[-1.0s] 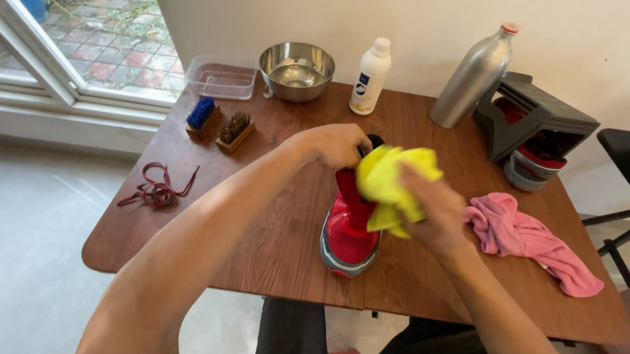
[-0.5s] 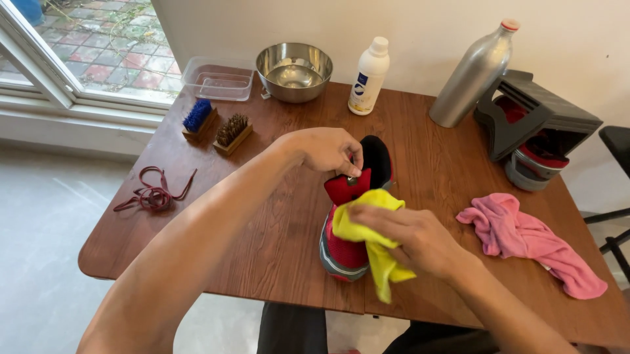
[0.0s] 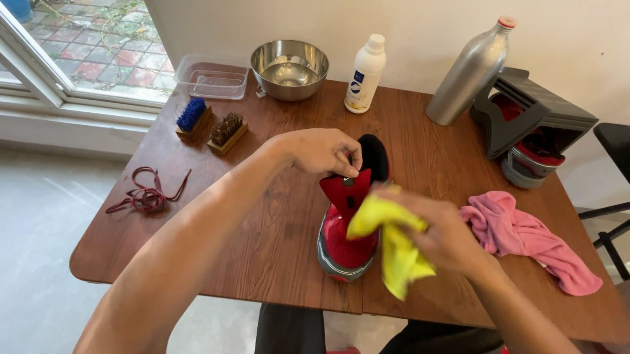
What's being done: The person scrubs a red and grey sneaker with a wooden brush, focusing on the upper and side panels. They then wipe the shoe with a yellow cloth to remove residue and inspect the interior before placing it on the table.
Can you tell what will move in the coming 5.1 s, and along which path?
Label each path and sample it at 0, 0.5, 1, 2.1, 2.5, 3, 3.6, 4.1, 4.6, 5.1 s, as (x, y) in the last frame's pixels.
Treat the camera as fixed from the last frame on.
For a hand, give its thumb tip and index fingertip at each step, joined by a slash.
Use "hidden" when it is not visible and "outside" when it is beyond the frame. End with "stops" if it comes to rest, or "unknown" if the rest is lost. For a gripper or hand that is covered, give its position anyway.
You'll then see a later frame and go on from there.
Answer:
red and grey sneaker: (349, 211) (354, 210) (353, 211) (354, 211) (353, 208) (354, 205) (357, 205) (357, 205) (357, 205) (361, 196)
yellow cloth: (394, 239) (458, 189) (455, 138) (455, 138) (455, 138) (455, 138) (455, 138) (455, 130) (443, 141) (455, 150)
left hand: (355, 177)/(354, 177) (370, 174)/(367, 174) (361, 147)/(371, 152) (358, 182)/(343, 169) (353, 178)/(338, 169) (351, 179)/(343, 166) (340, 160)/(333, 156) (330, 162)/(323, 159) (321, 158)/(314, 154) (352, 183)/(354, 173)
right hand: (392, 224)/(374, 194) (466, 168)/(458, 147) (372, 183)/(363, 164) (378, 181)/(382, 165) (353, 205)/(351, 194) (403, 164)/(407, 158) (428, 174)/(440, 154) (454, 168)/(447, 148) (446, 153)/(453, 133) (386, 167)/(361, 169)

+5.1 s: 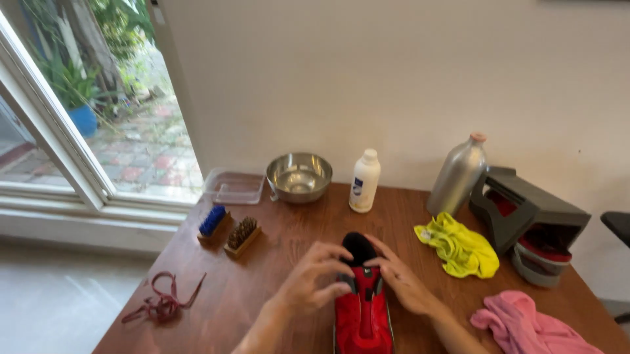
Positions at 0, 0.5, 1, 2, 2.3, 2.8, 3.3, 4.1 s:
red and grey sneaker: (362, 300) (366, 300) (388, 295) (364, 305) (371, 286) (370, 275) (342, 243) (347, 249)
left hand: (350, 289)/(352, 277) (372, 313)/(368, 289) (384, 325)/(380, 286) (333, 291)/(319, 294) (329, 257)/(327, 246) (361, 336)/(355, 321) (289, 244)/(300, 230) (283, 246)/(298, 230)
right hand: (383, 269)/(362, 270) (384, 286)/(393, 291) (412, 260)/(409, 288) (389, 317)/(406, 325) (390, 301)/(404, 313) (428, 254)/(439, 283) (423, 257)/(429, 242) (416, 245)/(401, 214)

